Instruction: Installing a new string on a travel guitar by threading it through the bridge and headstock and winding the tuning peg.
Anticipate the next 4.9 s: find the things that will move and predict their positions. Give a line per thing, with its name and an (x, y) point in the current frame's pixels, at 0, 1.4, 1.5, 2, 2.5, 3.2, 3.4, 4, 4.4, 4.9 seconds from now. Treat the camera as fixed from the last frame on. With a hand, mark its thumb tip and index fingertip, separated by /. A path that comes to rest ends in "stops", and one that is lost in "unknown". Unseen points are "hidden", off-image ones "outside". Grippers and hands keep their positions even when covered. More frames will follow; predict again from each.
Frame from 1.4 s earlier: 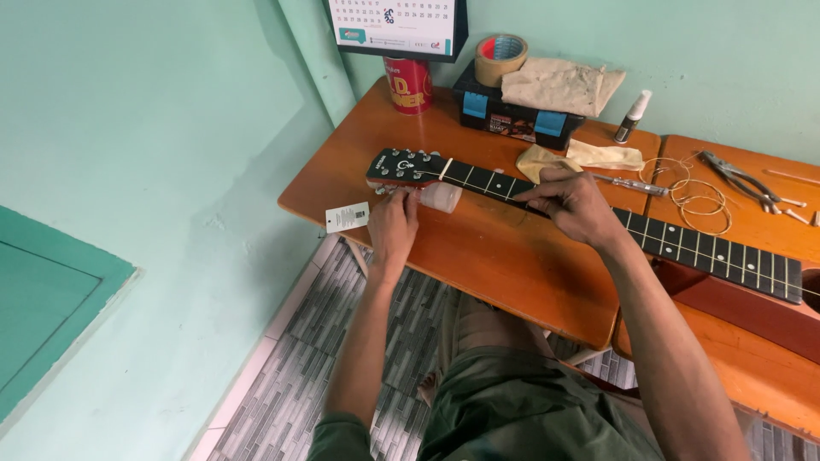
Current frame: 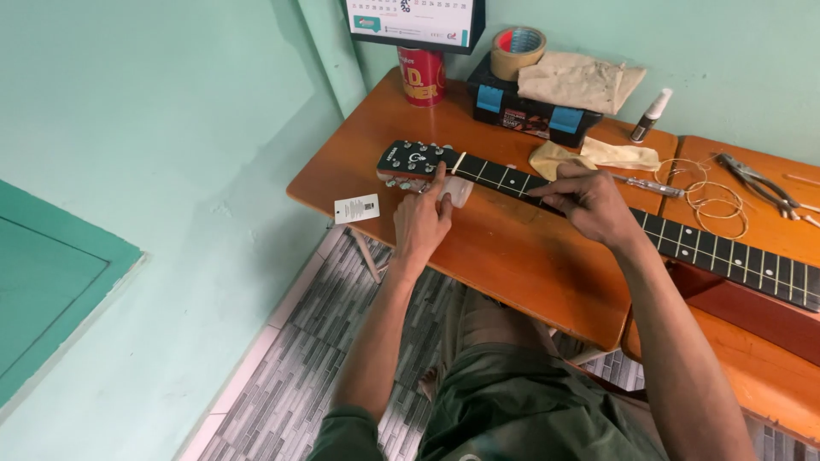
left hand: (447, 198)/(444, 165) (418, 192)/(421, 197) (410, 191)/(428, 203) (421, 186)/(424, 204) (413, 185)/(431, 205) (418, 189)/(421, 197) (428, 180)/(425, 203) (420, 186)/(418, 193) (432, 187)/(425, 199) (417, 181)/(430, 206)

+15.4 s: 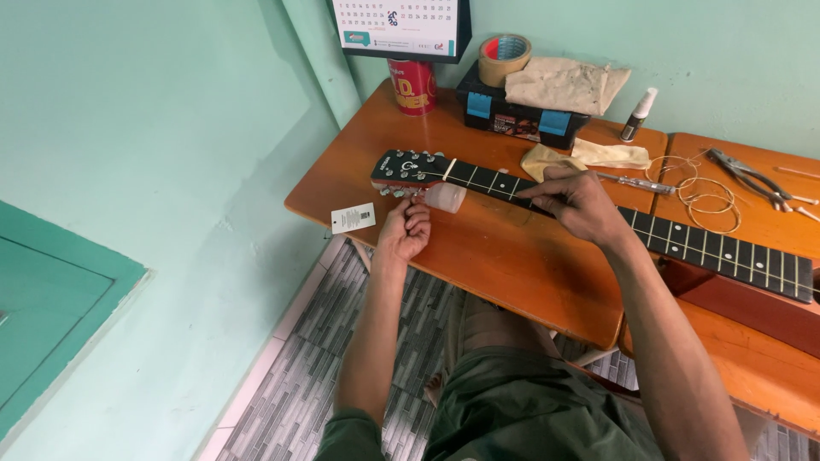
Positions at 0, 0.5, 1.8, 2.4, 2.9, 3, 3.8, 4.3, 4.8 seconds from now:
left hand: (414, 195)/(413, 201) (422, 196)/(412, 208) (418, 188)/(418, 209) (404, 184)/(413, 172) (409, 173)/(422, 174) (408, 175)/(424, 175) (403, 190)/(428, 178) (396, 198)/(405, 190) (426, 198)/(416, 197)
right hand: (534, 198)/(521, 195) (534, 198)/(521, 195) (533, 198)/(521, 195) (533, 197)/(521, 196) (533, 199)/(524, 194) (533, 199)/(524, 194) (454, 209)/(436, 175) (464, 190)/(440, 175) (464, 189)/(440, 174)

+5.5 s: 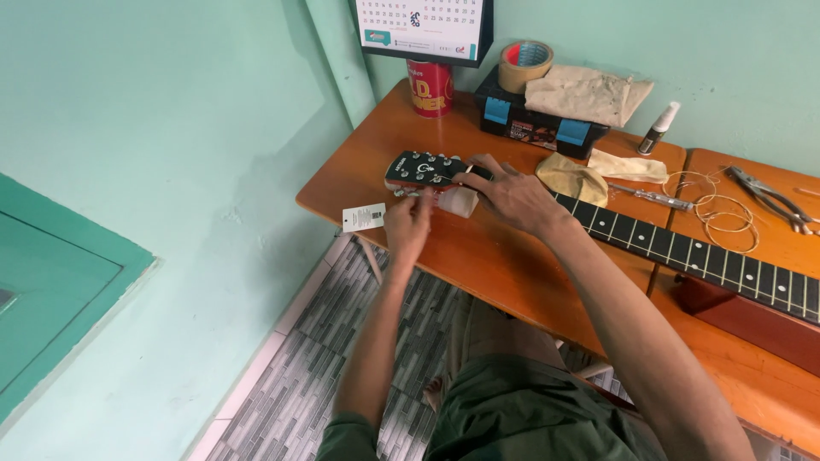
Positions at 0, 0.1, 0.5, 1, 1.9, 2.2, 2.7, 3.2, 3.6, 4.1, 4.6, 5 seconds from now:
left hand: (427, 193)/(432, 213) (441, 197)/(431, 206) (427, 194)/(441, 205) (440, 195)/(432, 203) (439, 195)/(431, 208) (427, 191)/(444, 209) (438, 192)/(435, 203) (426, 192)/(437, 210) (437, 197)/(438, 211) (427, 195)/(444, 213) (432, 198)/(448, 213) (447, 201)/(432, 207)
right hand: (483, 194)/(457, 177) (481, 194)/(459, 178) (481, 195)/(458, 177) (482, 193)/(459, 178) (482, 194)/(459, 177) (483, 195)/(459, 177) (482, 194)/(461, 179) (483, 196)/(460, 178) (483, 195)/(460, 179) (486, 197)/(461, 178) (512, 201)/(467, 179) (505, 202)/(466, 176)

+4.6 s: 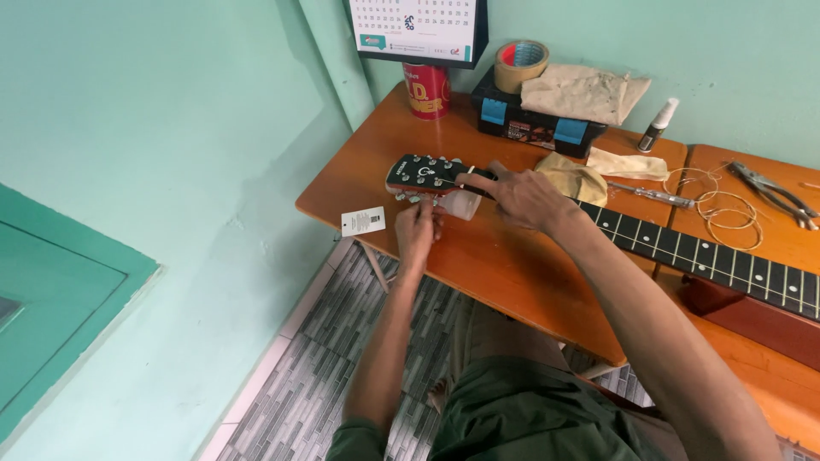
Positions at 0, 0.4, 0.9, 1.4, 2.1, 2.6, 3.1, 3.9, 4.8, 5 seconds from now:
left hand: (428, 199)/(444, 214) (443, 202)/(429, 208) (429, 199)/(438, 207) (437, 198)/(436, 211) (439, 202)/(429, 210) (430, 200)/(435, 209) (439, 203)/(427, 211) (430, 203)/(429, 205) (430, 195)/(447, 212) (430, 200)/(436, 200)

